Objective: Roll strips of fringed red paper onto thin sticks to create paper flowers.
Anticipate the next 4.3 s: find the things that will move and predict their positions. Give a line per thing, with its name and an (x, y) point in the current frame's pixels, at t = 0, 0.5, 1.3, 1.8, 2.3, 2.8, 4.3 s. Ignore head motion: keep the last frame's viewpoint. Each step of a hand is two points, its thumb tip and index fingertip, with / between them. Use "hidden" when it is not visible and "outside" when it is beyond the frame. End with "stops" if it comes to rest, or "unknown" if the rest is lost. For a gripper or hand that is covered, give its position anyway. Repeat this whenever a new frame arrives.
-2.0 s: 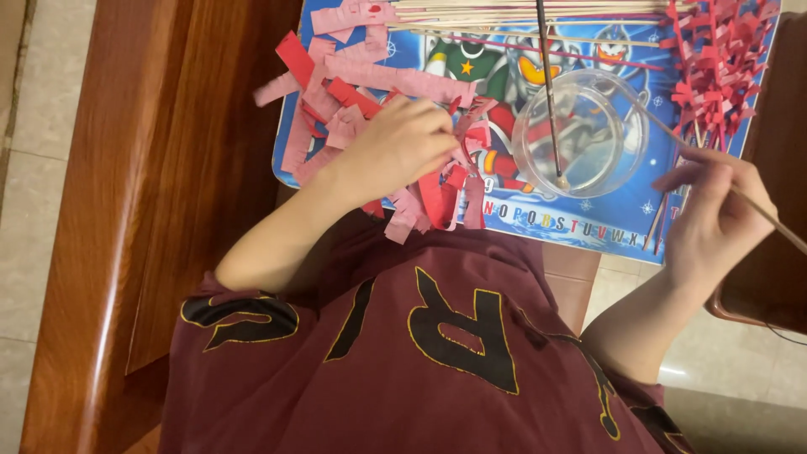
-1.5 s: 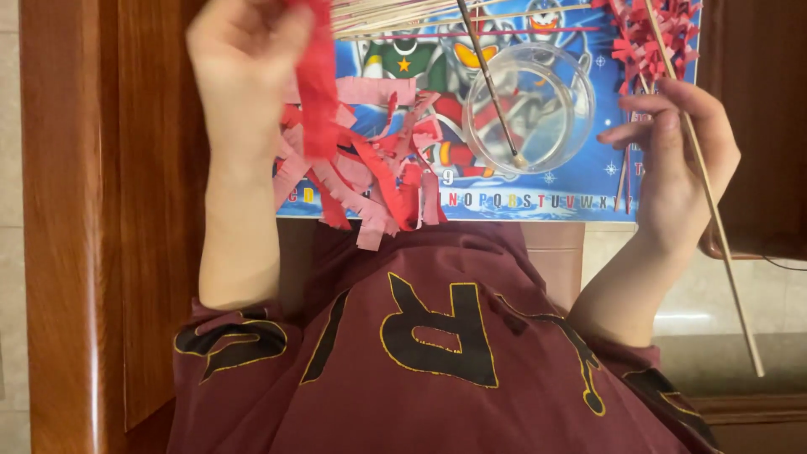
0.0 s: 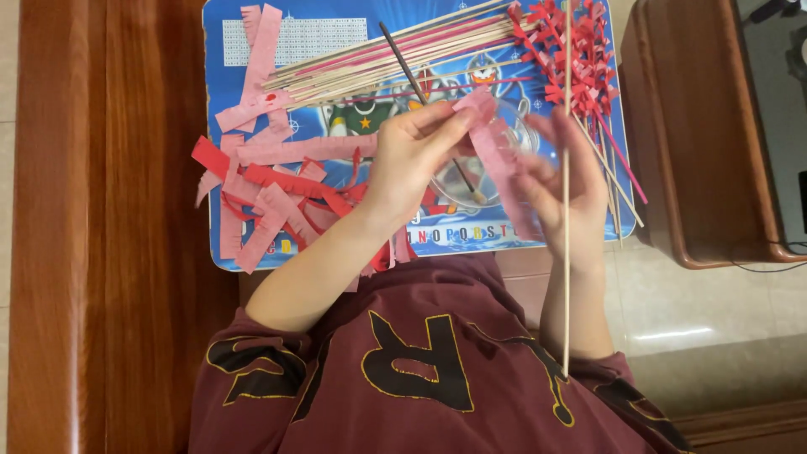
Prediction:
thin wooden stick: (566, 183) (682, 113) (516, 121) (519, 125) (517, 131) (516, 131) (493, 138)
fringed red paper strip: (499, 158) (495, 57) (510, 27) (506, 27) (525, 57) (529, 74) (505, 100)
left hand: (463, 120)/(476, 107) (460, 48)/(468, 24) (458, 27)/outside (462, 41)/(468, 3) (466, 45)/(480, 19) (461, 44)/(471, 13) (456, 45)/(470, 19)
right hand: (523, 178)/(561, 112) (669, 133)/(670, 109) (527, 179)/(529, 148) (533, 180)/(535, 150) (533, 179)/(536, 152) (531, 176)/(536, 151) (506, 182)/(495, 149)

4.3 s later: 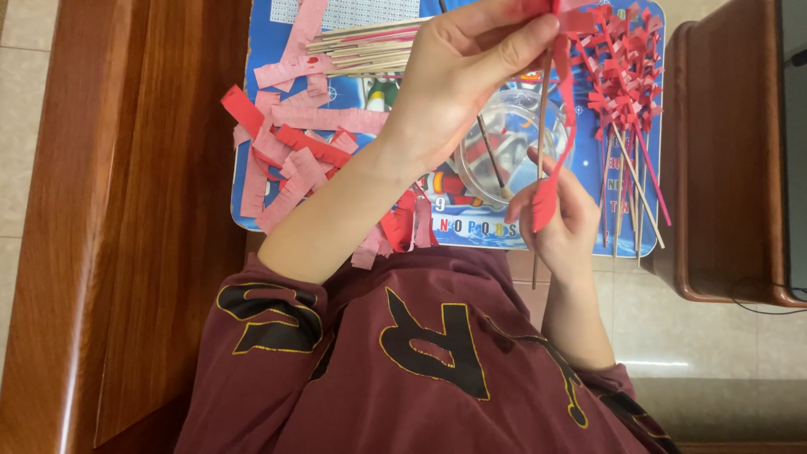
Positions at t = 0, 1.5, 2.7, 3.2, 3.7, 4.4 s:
thin wooden stick: (541, 139) (538, 144) (513, 158) (510, 162) (503, 154) (519, 158)
fringed red paper strip: (566, 101) (576, 94) (534, 67) (525, 84) (519, 76) (525, 93)
left hand: (532, 36)/(550, 12) (537, 42)/(561, 19) (501, 51)/(523, 41) (501, 63)/(520, 50) (499, 52)/(518, 44) (514, 74)/(535, 68)
right hand: (539, 186)/(533, 151) (540, 187)/(516, 183) (516, 184)/(490, 180) (513, 182)/(484, 181) (501, 187)/(487, 181) (532, 177)/(494, 175)

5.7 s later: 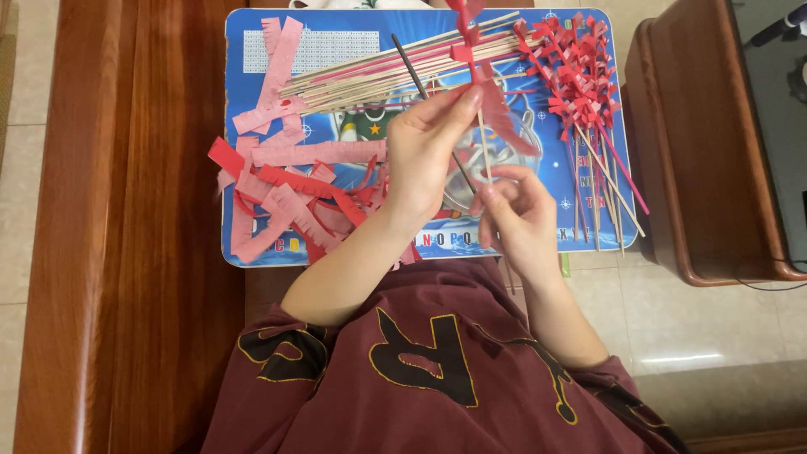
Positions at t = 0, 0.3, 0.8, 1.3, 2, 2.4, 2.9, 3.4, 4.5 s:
thin wooden stick: (485, 151) (489, 150) (494, 148) (494, 138) (498, 141) (499, 141) (502, 136) (496, 137) (469, 128)
fringed red paper strip: (485, 88) (487, 87) (492, 83) (495, 73) (491, 80) (492, 70) (500, 67) (485, 66) (453, 89)
left hand: (474, 103)/(484, 90) (473, 105)/(488, 94) (486, 121)/(502, 106) (491, 123)/(503, 112) (493, 132)/(510, 124) (494, 128)/(508, 124) (497, 135)/(514, 129) (487, 125)/(503, 116) (461, 122)/(468, 113)
right hand: (491, 190)/(487, 175) (499, 183)/(486, 184) (510, 181)/(485, 189) (502, 188)/(493, 189) (511, 182)/(483, 188) (506, 184)/(490, 180) (515, 180)/(492, 180) (499, 186)/(496, 171) (524, 160)/(516, 130)

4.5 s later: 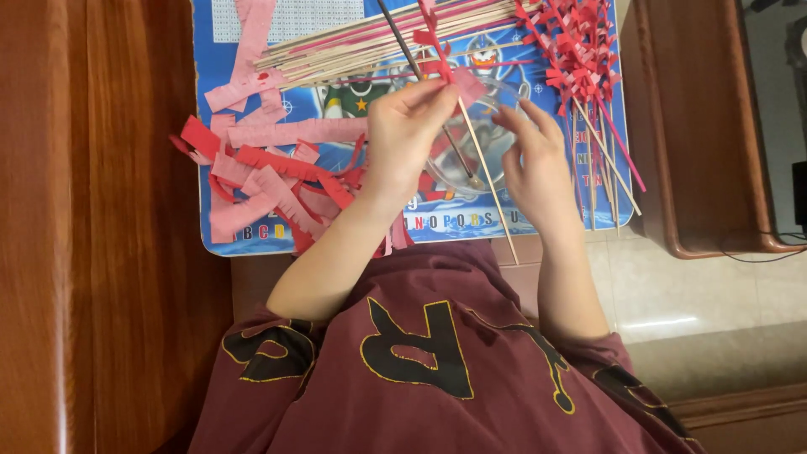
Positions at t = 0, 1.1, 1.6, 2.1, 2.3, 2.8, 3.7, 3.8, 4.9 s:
thin wooden stick: (459, 101) (497, 136) (495, 118) (496, 110) (500, 110) (506, 121) (500, 112) (500, 114) (474, 102)
fringed red paper strip: (443, 57) (481, 75) (478, 66) (474, 60) (481, 56) (494, 60) (479, 59) (479, 62) (447, 22)
left hand: (451, 94)/(458, 85) (484, 114)/(497, 109) (482, 109)/(495, 102) (477, 100)/(491, 86) (485, 108)/(498, 95) (499, 123)/(515, 106) (495, 113)/(489, 98) (494, 112)/(490, 101) (476, 112)/(490, 115)
right hand: (516, 136)/(509, 103) (549, 156)/(534, 124) (553, 161)/(525, 125) (504, 150)/(509, 134) (507, 152)/(512, 133) (515, 154)/(507, 138) (508, 149)/(511, 130) (508, 149)/(512, 127) (495, 162)/(490, 143)

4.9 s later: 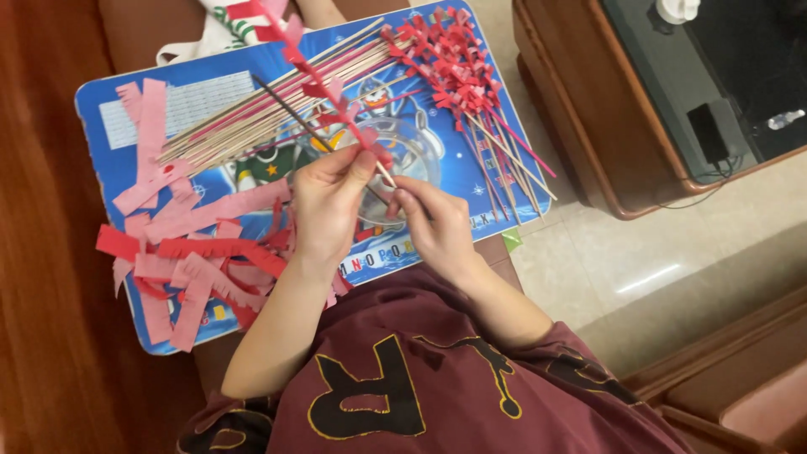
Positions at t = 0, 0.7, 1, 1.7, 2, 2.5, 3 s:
thin wooden stick: (366, 145) (381, 164) (387, 164) (474, 123) (469, 130) (456, 135) (456, 135)
fringed red paper strip: (318, 82) (348, 105) (363, 107) (429, 79) (420, 89) (403, 94) (403, 94)
left hand: (366, 155)/(382, 153) (365, 164)/(380, 152) (370, 173)/(390, 164) (281, 154)/(311, 129) (228, 137)/(229, 117) (242, 126)/(238, 125) (178, 128)/(173, 126)
right hand: (402, 193)/(392, 178) (394, 198)/(388, 188) (405, 200)/(386, 203) (503, 126)/(504, 121) (501, 135)/(511, 121) (504, 138)/(502, 121) (474, 134)/(473, 120)

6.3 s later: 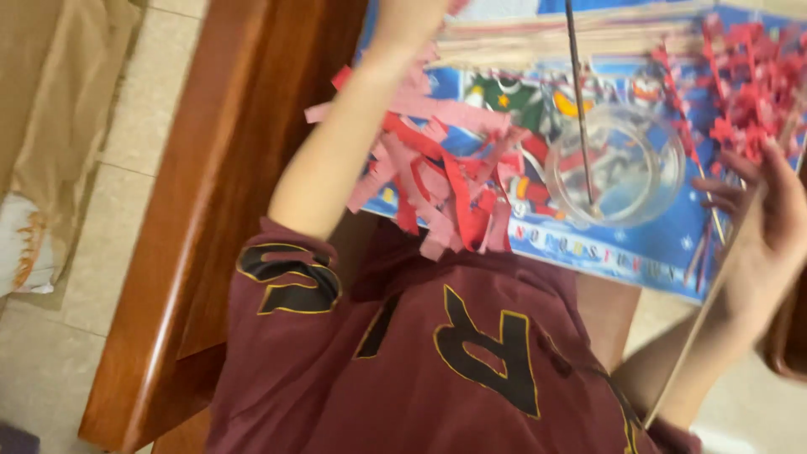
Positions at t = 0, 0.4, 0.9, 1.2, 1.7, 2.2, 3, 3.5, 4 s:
thin wooden stick: (719, 277) (743, 247) (780, 202) (732, 194) (671, 195) (676, 195) (689, 202) (686, 195) (665, 218)
fringed red paper strip: hidden (610, 7) (675, 128) (654, 173) (668, 112) (709, 88) (722, 119) (716, 149) (672, 206)
right hand: (749, 181)/(756, 155) outside/(803, 151) (768, 210)/(766, 184) (709, 203)/(709, 173) (655, 216)/(682, 178) (661, 213)/(691, 176) (672, 215)/(698, 180) (668, 212)/(689, 179) (642, 221)/(652, 183)

